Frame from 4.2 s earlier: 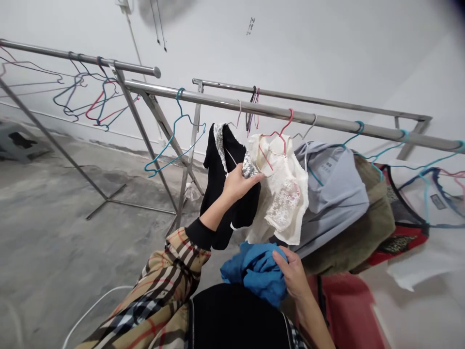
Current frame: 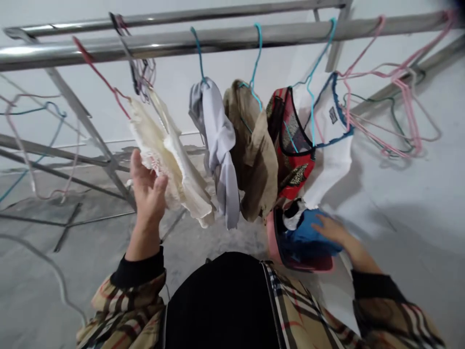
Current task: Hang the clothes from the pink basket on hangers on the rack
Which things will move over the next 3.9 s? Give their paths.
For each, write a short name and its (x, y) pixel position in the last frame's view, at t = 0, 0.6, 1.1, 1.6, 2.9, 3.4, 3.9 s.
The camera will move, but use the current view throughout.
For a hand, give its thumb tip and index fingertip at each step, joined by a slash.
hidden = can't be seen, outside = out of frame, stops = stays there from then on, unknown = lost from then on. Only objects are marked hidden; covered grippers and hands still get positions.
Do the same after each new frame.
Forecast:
cream lace top: (156, 155) (158, 185) (115, 209) (61, 208) hidden (263, 249) (360, 220)
plain white top: (185, 165) (185, 165) (185, 165) (185, 165) (185, 165) (157, 164) (180, 162)
red hanger: (109, 85) (122, 97) (118, 107) (121, 121) (80, 127) (120, 119) (120, 119)
light gray hanger: (138, 73) (138, 73) (138, 73) (138, 73) (138, 73) (138, 78) (154, 80)
left hand: (165, 178)/(138, 151) (150, 147)/(145, 127) (151, 170)/(145, 171) (132, 191)/(138, 193) outside (163, 213)/(138, 212) (197, 161)/(169, 128)
right hand: (310, 215)/(312, 215) (201, 229)/(186, 217) (161, 180)/(165, 184) (129, 189)/(135, 190) unknown

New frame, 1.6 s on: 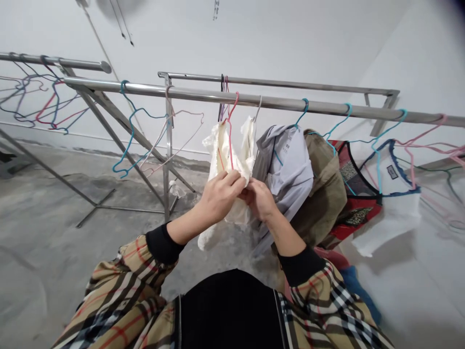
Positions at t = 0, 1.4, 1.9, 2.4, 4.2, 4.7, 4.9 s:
cream lace top: (225, 179) hidden (321, 276) (431, 281) hidden (385, 313) (385, 313)
plain white top: (248, 145) (248, 145) (251, 171) (253, 174) (374, 292) (363, 296) (348, 288)
pale blue shirt: (285, 174) (285, 174) (285, 174) (285, 174) (286, 177) (289, 181) (287, 186)
red hanger: (230, 136) (214, 134) (234, 135) stops
light gray hanger: (258, 111) (258, 111) (258, 114) (254, 116) (259, 139) stops
left hand: (239, 183)/(239, 187) (199, 155)/(176, 133) (258, 207)/(262, 198) (282, 176)/(264, 148) (323, 178)/(291, 149) (329, 173)/(301, 158) unknown

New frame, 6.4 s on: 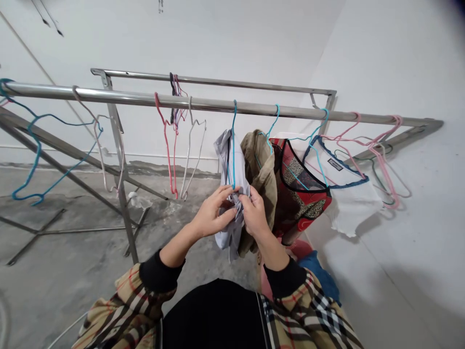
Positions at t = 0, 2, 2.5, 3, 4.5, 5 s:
pale blue shirt: (231, 189) (422, 272) outside (330, 272) stops
olive garment: (260, 174) (267, 184) (288, 186) (284, 190) (276, 239) (369, 286)
turquoise hanger: (270, 131) (268, 138) (275, 136) (275, 135) (271, 154) (256, 144)
left hand: (234, 211)/(241, 188) (296, 191)/(271, 162) (297, 191)/(288, 191) (287, 201)/(275, 196) (262, 183)/(264, 191) (241, 180)/(236, 196)
right hand: (237, 194)/(234, 187) outside outside unknown

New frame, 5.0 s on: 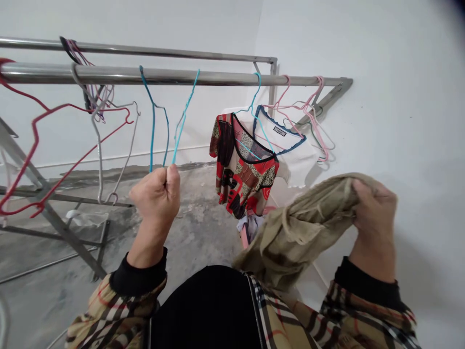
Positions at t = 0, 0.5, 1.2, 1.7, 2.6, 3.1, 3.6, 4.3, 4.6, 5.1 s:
olive garment: (302, 231) (303, 228) (276, 227) stops
red patterned top: (243, 170) (243, 170) (240, 170) (239, 186) (245, 200) (299, 241) (286, 237) (273, 232) stops
white top with blue trim: (287, 147) (287, 147) (287, 147) (287, 147) (287, 147) (287, 147) (287, 147) (272, 159) (268, 162) (274, 155)
turquoise hanger: (183, 121) (197, 134) stops
turquoise hanger: (251, 116) (251, 116) (249, 122) (248, 123) (239, 126) (225, 124) (244, 128) stops
pink hanger: (280, 105) (280, 105) (280, 105) (280, 105) (280, 105) (280, 105) (280, 105) (280, 105) (277, 113) (278, 127)
left hand: (173, 166)/(175, 185) (183, 180)/(165, 170) (263, 177)/(255, 162) (250, 165)/(243, 173) (238, 171)/(240, 164) (218, 152)/(215, 141) (228, 175)/(224, 160) (276, 185)/(270, 162) (290, 162)/(281, 148) (278, 183)/(283, 180)
right hand: (351, 183)/(347, 180) (326, 176)/(326, 183) (256, 180)/(253, 173) (252, 184)/(247, 181) (259, 204)/(254, 204) (338, 200)/(336, 195) unknown

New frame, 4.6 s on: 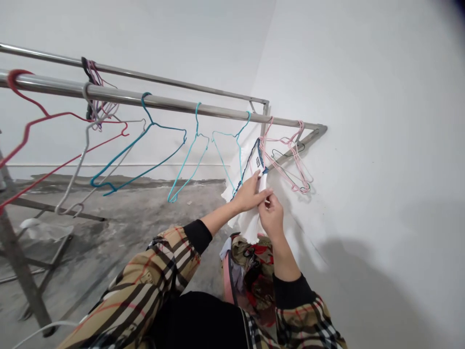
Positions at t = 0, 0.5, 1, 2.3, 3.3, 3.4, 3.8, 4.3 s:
white top with blue trim: (251, 189) (255, 183) (258, 198) (205, 298) (205, 298) (205, 298) (205, 298) hidden
pale pink hanger: hidden hidden hidden hidden (144, 153) (157, 155) (118, 157) (118, 157)
red hanger: (51, 145) (51, 145) (51, 145) (51, 145) (162, 153) (173, 155) (140, 159) (140, 159)
light gray hanger: (98, 155) (98, 155) (98, 155) (98, 155) (160, 153) (171, 154) (100, 155) (100, 155)
teal hanger: (142, 147) (142, 147) (142, 147) (142, 147) (169, 155) (181, 156) (152, 154) (152, 154)
turquoise hanger: (190, 155) (190, 155) (190, 155) (190, 155) (174, 153) (177, 152) (102, 153) (102, 153)
pink hanger: (264, 145) (264, 157) (255, 156) (255, 156) (255, 156) (255, 156) hidden hidden
left hand: (273, 190)/(266, 176) (262, 209)/(267, 207) (260, 196)/(264, 179) outside (174, 173)/(177, 154) (186, 171)/(186, 153) (88, 172)/(52, 148) outside
right hand: (259, 197)/(259, 188) (256, 204)/(255, 202) (270, 207)/(267, 205) (212, 251)/(213, 246) (216, 262)/(216, 256) (219, 263)/(219, 257) (214, 259)/(215, 256) (187, 259)/(190, 256)

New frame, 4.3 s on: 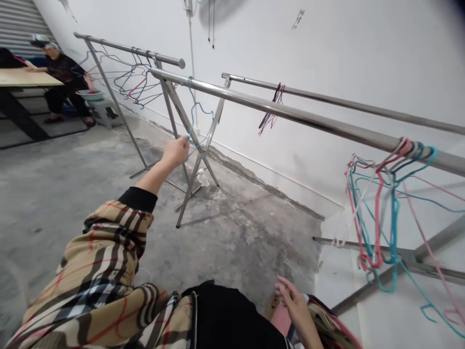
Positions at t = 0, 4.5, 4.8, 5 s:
teal hanger: (198, 121) (285, 129) hidden hidden
left hand: (203, 147)/(200, 144) (209, 276)/(211, 268) unknown

